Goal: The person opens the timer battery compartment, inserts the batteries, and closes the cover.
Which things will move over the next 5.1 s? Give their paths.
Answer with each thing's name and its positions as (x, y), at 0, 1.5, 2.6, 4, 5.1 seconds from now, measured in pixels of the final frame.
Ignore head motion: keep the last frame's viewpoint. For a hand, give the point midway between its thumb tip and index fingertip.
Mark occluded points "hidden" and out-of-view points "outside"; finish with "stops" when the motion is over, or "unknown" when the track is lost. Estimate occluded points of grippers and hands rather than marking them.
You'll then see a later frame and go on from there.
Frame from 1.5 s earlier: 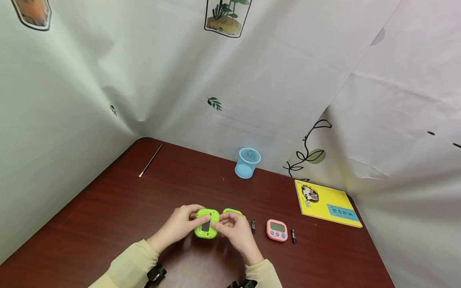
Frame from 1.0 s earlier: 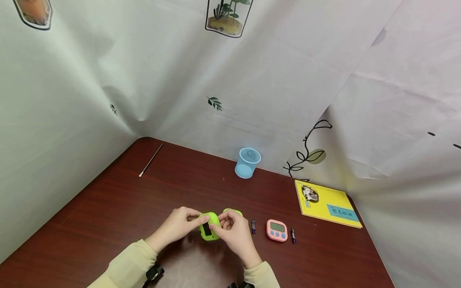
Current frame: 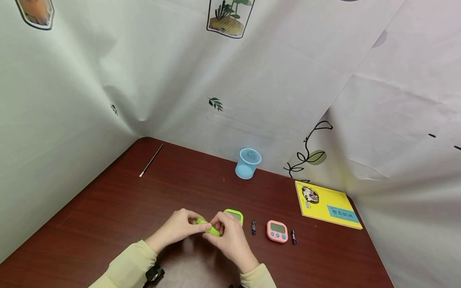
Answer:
green digital timer: (209, 228) (209, 221) (205, 216) (201, 212) (201, 211)
left hand: (205, 229) (202, 221) (195, 216) (189, 220) (193, 210)
right hand: (203, 236) (208, 228) (206, 221) (203, 221) (208, 216)

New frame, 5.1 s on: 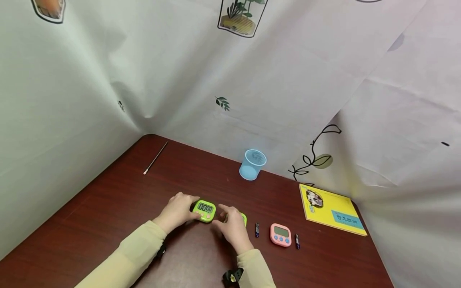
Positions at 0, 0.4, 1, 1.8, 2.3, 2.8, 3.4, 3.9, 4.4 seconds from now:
left hand: (196, 210) (209, 210) (224, 214) (229, 225) (229, 225) (232, 217) (235, 213) stops
right hand: (212, 216) (223, 219) (234, 221) (237, 225) (238, 224) (241, 217) (244, 215) stops

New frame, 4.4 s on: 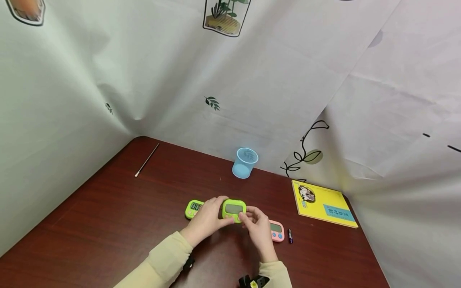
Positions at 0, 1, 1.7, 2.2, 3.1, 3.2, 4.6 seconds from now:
right hand: (238, 213) (225, 222) (227, 222) (230, 217) (231, 217) (231, 218) (237, 216)

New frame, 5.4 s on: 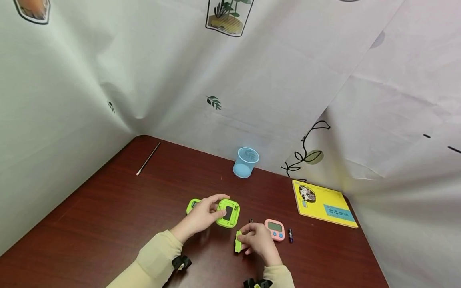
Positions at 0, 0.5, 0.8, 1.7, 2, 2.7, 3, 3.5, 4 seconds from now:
dark blue battery: (251, 222) (251, 222) (251, 222) (251, 225) (251, 225) (249, 223) (244, 219) (240, 219) (236, 220)
right hand: (234, 240) (235, 245) (235, 245) (248, 228) (248, 228) (245, 227) (240, 222) (235, 222) (230, 224)

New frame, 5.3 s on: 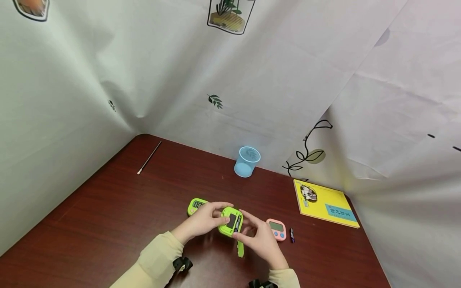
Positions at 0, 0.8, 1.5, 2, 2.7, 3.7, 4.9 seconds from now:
green battery cover: (241, 249) (241, 249) (241, 249) (241, 249) (240, 247) (243, 234) (243, 223)
right hand: (233, 224) (233, 225) (235, 222) (235, 229) (234, 251) (238, 231) (242, 222)

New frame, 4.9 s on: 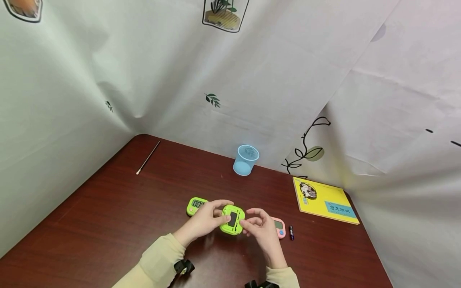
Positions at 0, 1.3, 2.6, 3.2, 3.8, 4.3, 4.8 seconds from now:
left hand: (229, 213) (233, 217) (231, 215) (232, 223) (230, 228) (229, 224) (231, 221)
right hand: (240, 220) (237, 228) (239, 225) (234, 230) (230, 233) (230, 229) (235, 223)

